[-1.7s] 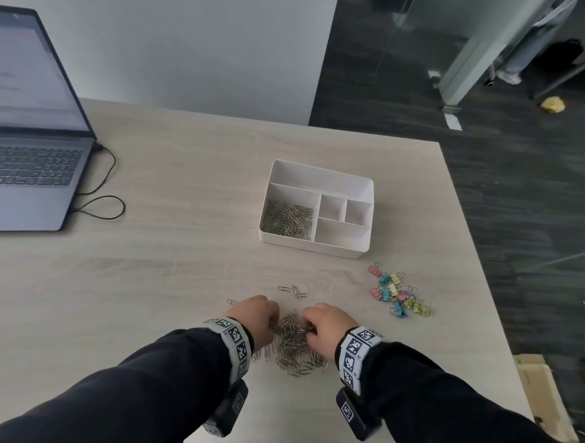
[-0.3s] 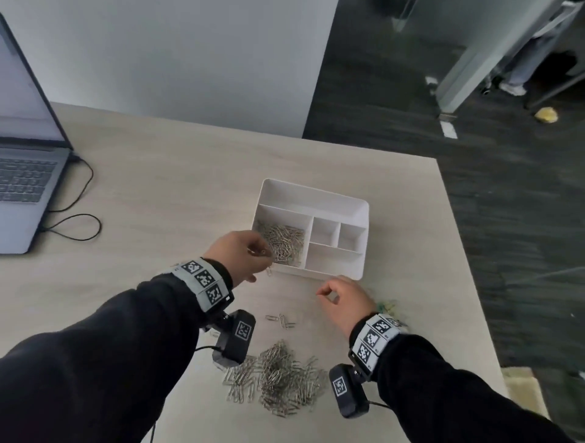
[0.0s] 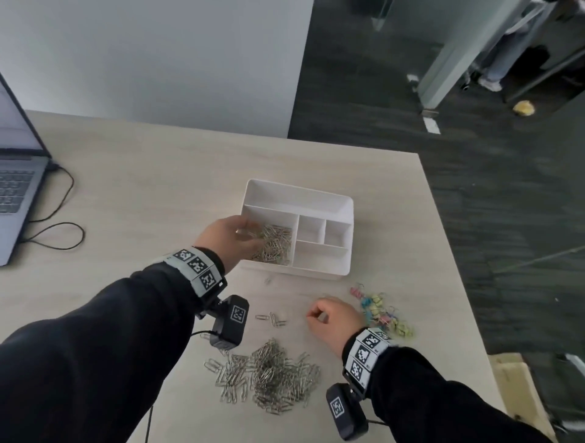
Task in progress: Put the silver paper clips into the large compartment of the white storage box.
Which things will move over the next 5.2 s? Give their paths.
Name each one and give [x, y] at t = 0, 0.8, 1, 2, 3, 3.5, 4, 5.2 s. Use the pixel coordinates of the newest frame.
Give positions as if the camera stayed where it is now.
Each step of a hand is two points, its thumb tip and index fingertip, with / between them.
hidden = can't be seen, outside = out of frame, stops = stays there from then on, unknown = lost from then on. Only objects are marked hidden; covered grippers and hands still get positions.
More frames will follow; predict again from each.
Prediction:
left hand: [263, 242]/[261, 229] [207, 344]/[221, 319] [219, 350]/[236, 334] [226, 376]/[244, 359] [252, 382]/[256, 331] [262, 394]/[266, 339] [255, 358]/[263, 354] [256, 244]/[261, 235]
right hand: [308, 318]/[309, 320] [281, 348]/[257, 320] [281, 344]/[261, 322] [289, 371]/[278, 335] [285, 396]/[281, 339] [281, 390]/[275, 343] [287, 358]/[280, 350] [290, 315]/[288, 314]

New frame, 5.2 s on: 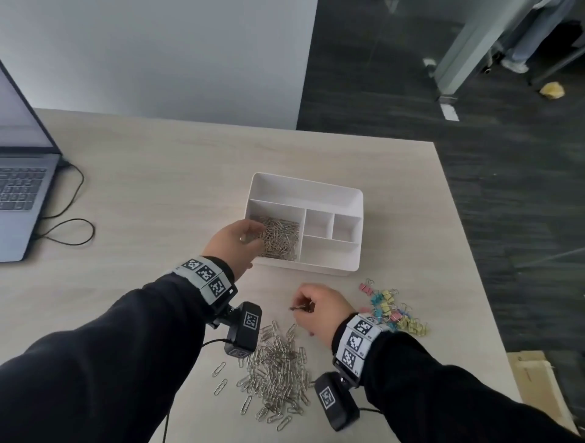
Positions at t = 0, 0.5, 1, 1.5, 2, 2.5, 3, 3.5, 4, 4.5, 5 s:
pile of silver paper clips: [275, 373] [275, 373] [276, 374] [276, 386] [269, 381] [268, 383] [273, 384] [272, 378] [272, 372] [274, 382] [274, 382]
left hand: [261, 240]/[267, 230] [219, 314]/[229, 310] [233, 351]/[250, 322] [238, 374]/[231, 353] [240, 387]/[246, 384] [215, 378]/[230, 347] [250, 390]/[239, 332] [263, 404]/[267, 345] [259, 364]/[264, 358] [267, 338]/[270, 336] [276, 233]/[272, 229]
right hand: [297, 312]/[295, 311] [270, 237]/[267, 232] [295, 338]/[280, 319] [300, 388]/[299, 336] [291, 382]/[276, 358] [281, 352]/[272, 308] [293, 376]/[295, 326] [277, 400]/[275, 343] [281, 370]/[278, 358] [292, 352]/[287, 345] [301, 344]/[298, 341]

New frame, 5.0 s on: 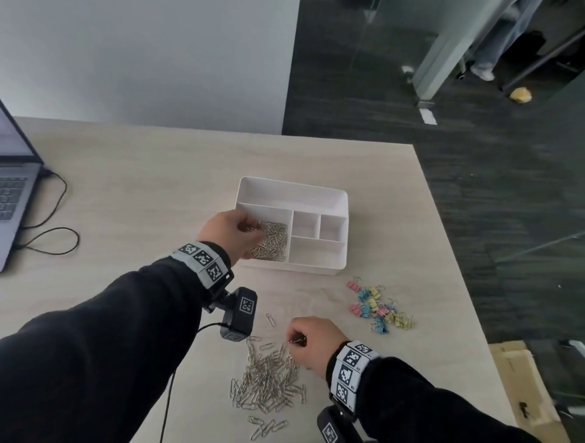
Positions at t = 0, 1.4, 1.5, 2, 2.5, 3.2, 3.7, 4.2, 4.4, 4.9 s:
pile of silver paper clips: [267, 381] [267, 381] [266, 384] [268, 383] [269, 377] [268, 379] [267, 379] [268, 374] [267, 369] [269, 359]
left hand: [264, 234]/[260, 230] [227, 351]/[234, 322] [235, 361]/[244, 326] [254, 417]/[243, 347] [254, 388]/[246, 355] [261, 406]/[241, 366] [256, 402]/[245, 362] [260, 382]/[258, 363] [259, 373]/[257, 364] [261, 352]/[262, 344]
right hand: [292, 343]/[289, 340] [272, 329]/[265, 310] [274, 342]/[263, 319] [284, 399]/[276, 343] [283, 374]/[269, 349] [290, 411]/[289, 365] [279, 383]/[282, 363] [273, 388]/[272, 364] [272, 375]/[272, 363] [282, 347]/[277, 343]

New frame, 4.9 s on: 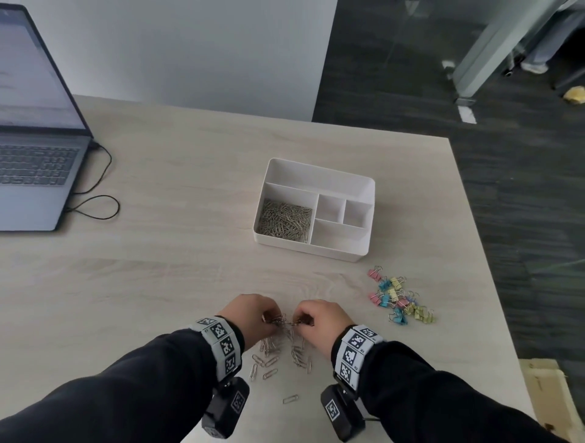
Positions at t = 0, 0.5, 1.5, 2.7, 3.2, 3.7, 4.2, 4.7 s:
pile of silver paper clips: [284, 336] [281, 346] [281, 346] [284, 359] [281, 360] [281, 360] [285, 355] [288, 327]
left hand: [278, 327]/[279, 320] [291, 237]/[288, 227] [227, 296]/[234, 287] [254, 381]/[243, 352] [261, 372]/[257, 360] [269, 383]/[265, 338] [284, 365]/[280, 345] [279, 330]/[283, 326]
right hand: [298, 325]/[294, 321] [314, 307]/[311, 302] [283, 208]/[282, 201] [304, 375]/[299, 331] [292, 381]/[299, 356] [293, 369]/[306, 324] [288, 365]/[285, 344] [297, 326]/[292, 322]

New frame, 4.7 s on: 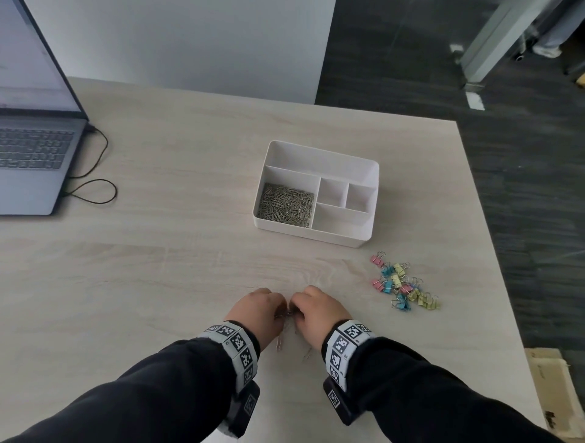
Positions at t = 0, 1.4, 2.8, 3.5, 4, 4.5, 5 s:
pile of silver paper clips: [289, 312] [288, 319] [299, 341] [298, 339] [295, 330] [301, 301] [291, 339]
left hand: [280, 315]/[283, 312] [245, 267]/[251, 267] [276, 349]/[275, 321] [288, 345]/[290, 330] [290, 329]/[290, 329] [287, 301]/[287, 301] [290, 200]/[290, 201]
right hand: [297, 311]/[293, 307] [294, 202]/[292, 199] [310, 344]/[304, 320] [300, 355]/[292, 322] [299, 333]/[299, 328] [320, 300]/[320, 298] [318, 270]/[315, 269]

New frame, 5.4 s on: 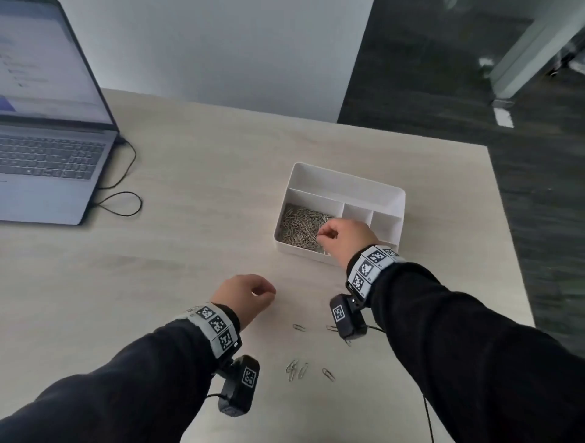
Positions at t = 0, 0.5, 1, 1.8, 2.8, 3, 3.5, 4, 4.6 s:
pile of silver paper clips: [303, 368] [303, 368] [303, 368] [303, 356] hidden hidden hidden hidden hidden
left hand: [272, 293]/[274, 295] [288, 328]/[294, 312] [289, 338]/[288, 339] [298, 351]/[293, 349] [300, 356]/[296, 350] [298, 334]/[294, 331] [311, 228]/[314, 225] [300, 344]/[295, 332] [292, 353]/[291, 351]
right hand: [318, 237]/[319, 238] [342, 326]/[349, 325] [337, 354]/[337, 355] [330, 339]/[333, 338] [333, 342]/[325, 332] [335, 328]/[330, 320] [326, 233]/[325, 226] [343, 263]/[335, 252] [340, 277]/[335, 257]

